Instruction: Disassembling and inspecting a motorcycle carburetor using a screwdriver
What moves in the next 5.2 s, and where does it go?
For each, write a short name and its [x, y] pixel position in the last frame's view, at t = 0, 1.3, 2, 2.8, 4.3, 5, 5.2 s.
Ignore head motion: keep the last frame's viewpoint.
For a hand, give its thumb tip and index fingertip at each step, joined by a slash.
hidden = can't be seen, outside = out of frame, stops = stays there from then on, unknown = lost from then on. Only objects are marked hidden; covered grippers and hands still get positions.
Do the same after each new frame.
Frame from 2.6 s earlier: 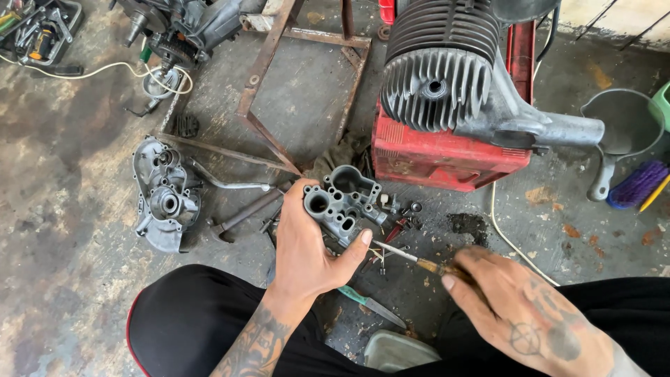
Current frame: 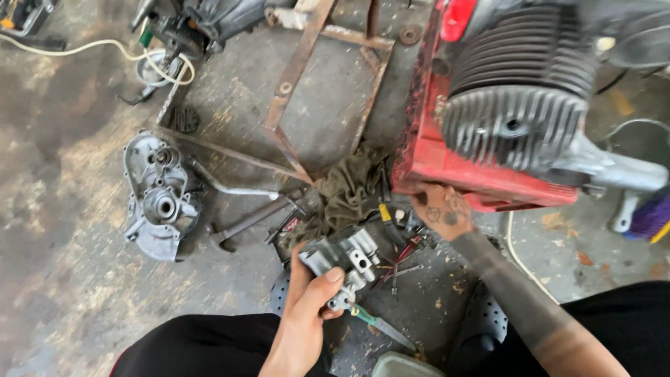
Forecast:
grey metal carburetor body: [343, 266] [394, 300] [384, 295] [390, 296] [393, 304] [384, 309] [383, 309]
throttle slide assembly with spring and cover: [341, 301] [391, 319] [390, 314] [393, 314] [395, 318] [389, 340] [387, 337]
left hand: [332, 278]/[333, 249] [387, 290]/[398, 293] [382, 290]/[389, 285] [385, 289]/[393, 285] [388, 289]/[404, 296] [390, 315]/[384, 302] [388, 311]/[387, 306]
right hand: [415, 194]/[409, 185] [430, 343]/[431, 335] [421, 332]/[417, 321] [422, 332]/[422, 318] [426, 330]/[418, 317] [438, 367]/[416, 337] [436, 370]/[411, 340]

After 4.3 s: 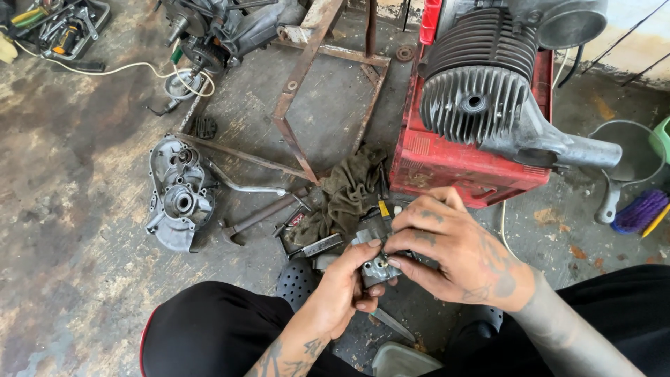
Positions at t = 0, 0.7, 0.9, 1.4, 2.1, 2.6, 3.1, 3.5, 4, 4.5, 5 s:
grey metal carburetor body: [375, 257] [367, 261] [367, 262] [366, 262] [377, 266] [379, 272] [379, 269] [377, 264] [385, 255] [387, 248] [388, 246]
throttle slide assembly with spring and cover: [377, 269] [371, 287] [369, 286] [371, 283] [383, 287] [386, 292] [386, 289] [384, 281] [389, 272] [391, 269] [395, 261]
left hand: [370, 242]/[386, 252] [370, 261]/[368, 259] [370, 260]/[372, 263] [368, 259]/[372, 259] [381, 263]/[383, 261] [385, 267]/[384, 266] [383, 266]/[383, 266] [379, 260]/[380, 259] [386, 249]/[388, 250] [390, 245]/[392, 245] [387, 241]/[394, 244]
right hand: [397, 263]/[388, 249] [406, 293]/[388, 271] [405, 298]/[385, 274] [393, 285]/[383, 262] [419, 298]/[392, 274] [411, 292]/[405, 271] [409, 292]/[402, 272] [410, 284]/[399, 269] [414, 271]/[414, 252] [420, 258]/[414, 243] [424, 250]/[413, 233]

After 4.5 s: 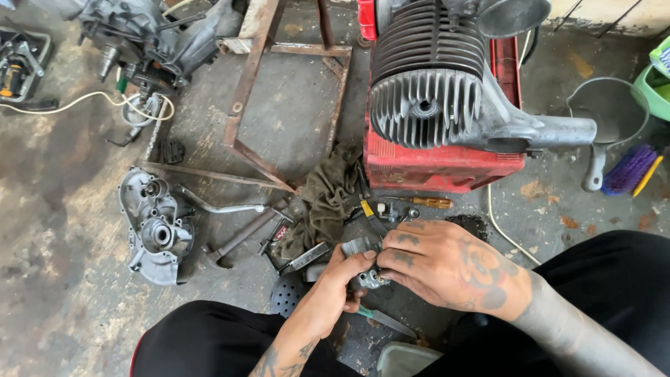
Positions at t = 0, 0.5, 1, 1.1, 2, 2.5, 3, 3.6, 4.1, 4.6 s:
grey metal carburetor body: [363, 258] [364, 255] [359, 253] [356, 252] [353, 233] [349, 230] [347, 227] [350, 227] [350, 228] [347, 235]
throttle slide assembly with spring and cover: [370, 279] [373, 270] [364, 269] [360, 266] [368, 254] [360, 251] [362, 253] [376, 246] [379, 248] [376, 259]
left hand: [364, 256]/[370, 252] [361, 252]/[371, 251] [354, 246]/[372, 251] [352, 246]/[370, 248] [352, 241]/[352, 239] [336, 234]/[345, 238] [335, 234]/[342, 237] [339, 232]/[336, 225] [338, 231]/[339, 227] [333, 237]/[338, 240]
right hand: [389, 275]/[380, 260] [393, 264]/[379, 249] [383, 264]/[370, 247] [375, 274]/[367, 246] [373, 267]/[370, 243] [377, 265]/[371, 249] [388, 269]/[375, 255] [403, 264]/[395, 253] [402, 265]/[395, 250] [410, 272]/[391, 253]

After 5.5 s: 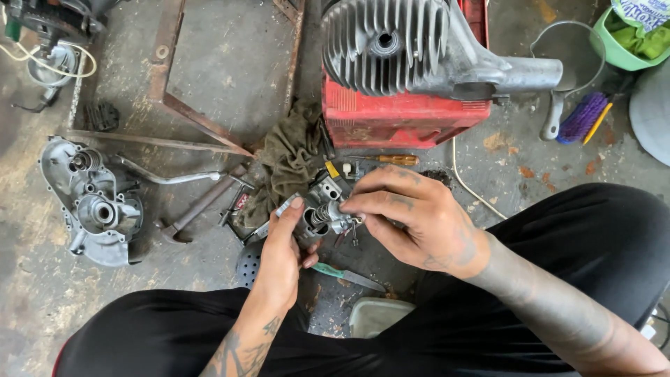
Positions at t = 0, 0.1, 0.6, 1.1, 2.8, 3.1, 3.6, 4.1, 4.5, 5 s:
grey metal carburetor body: [314, 204] [315, 204] [324, 207] [321, 208] [254, 207] [262, 192] [229, 199] [209, 211] [207, 220] [204, 213]
throttle slide assembly with spring and cover: [337, 217] [337, 216] [340, 221] [339, 226] [298, 222] [320, 222] [288, 225] [283, 228] [278, 238] [283, 231]
left hand: [294, 205]/[305, 208] [295, 203]/[307, 205] [302, 207]/[313, 210] [298, 209]/[309, 214] [245, 210]/[243, 204] [268, 197]/[251, 191] [250, 214]/[211, 194] [241, 226]/[191, 209] [234, 232]/[187, 222] [237, 227]/[180, 215]
right hand: [370, 216]/[347, 206] [372, 215]/[348, 205] [371, 221]/[354, 215] [378, 217]/[364, 205] [332, 171]/[332, 173] [315, 154]/[299, 180] [281, 248]/[282, 217] [256, 250]/[264, 226] [260, 257]/[258, 234] [262, 252]/[262, 231]

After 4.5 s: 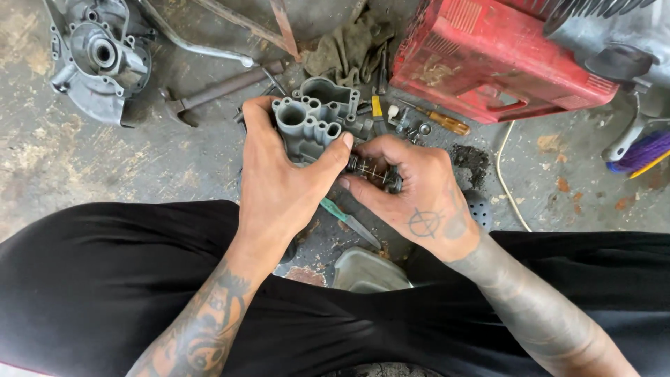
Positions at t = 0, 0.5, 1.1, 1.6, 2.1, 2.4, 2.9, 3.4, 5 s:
grey metal carburetor body: [317, 118] [324, 107] [327, 101] [275, 105] [287, 155] [297, 159] [352, 150] [405, 156] [571, 269]
throttle slide assembly with spring and cover: [375, 173] [384, 166] [394, 172] [444, 159] [402, 198] [405, 202] [413, 210] hidden hidden
left hand: [346, 145]/[288, 111] [356, 140]/[292, 98] [349, 128]/[289, 85] [279, 112]/[248, 102] [274, 161]/[269, 154] [292, 166]/[286, 153] [322, 135]/[334, 130] [425, 193]/[400, 95] [310, 81]/[448, 65]
right hand: [354, 187]/[363, 159] [360, 182]/[368, 157] [382, 189]/[387, 151] [433, 169]/[437, 155] [408, 203]/[408, 193] [398, 205]/[396, 187] [374, 167]/[371, 162] [433, 136]/[396, 130] [476, 319]/[641, 196]

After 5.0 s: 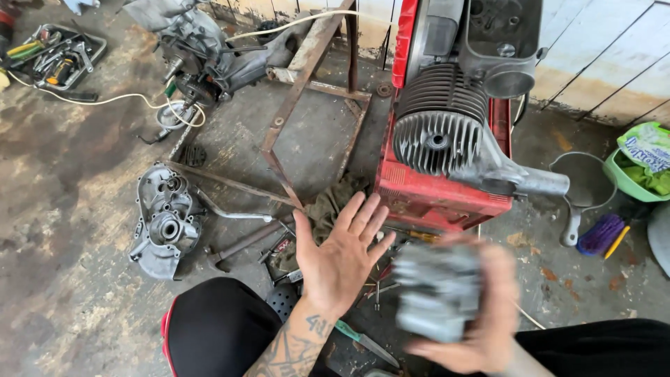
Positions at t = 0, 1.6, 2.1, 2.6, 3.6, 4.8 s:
grey metal carburetor body: [438, 290] [375, 280] [499, 236] [462, 229] [370, 272] [352, 273]
left hand: [294, 214]/[371, 193] [319, 228]/[378, 222] [287, 222]/[314, 191] [283, 232]/[324, 201] [351, 253]/[366, 254] [333, 258]/[347, 260]
right hand: [402, 337]/[451, 243] [375, 301]/[387, 238] [477, 245]/[470, 210] [475, 238]/[463, 188] [386, 274]/[378, 227] [358, 260]/[351, 248]

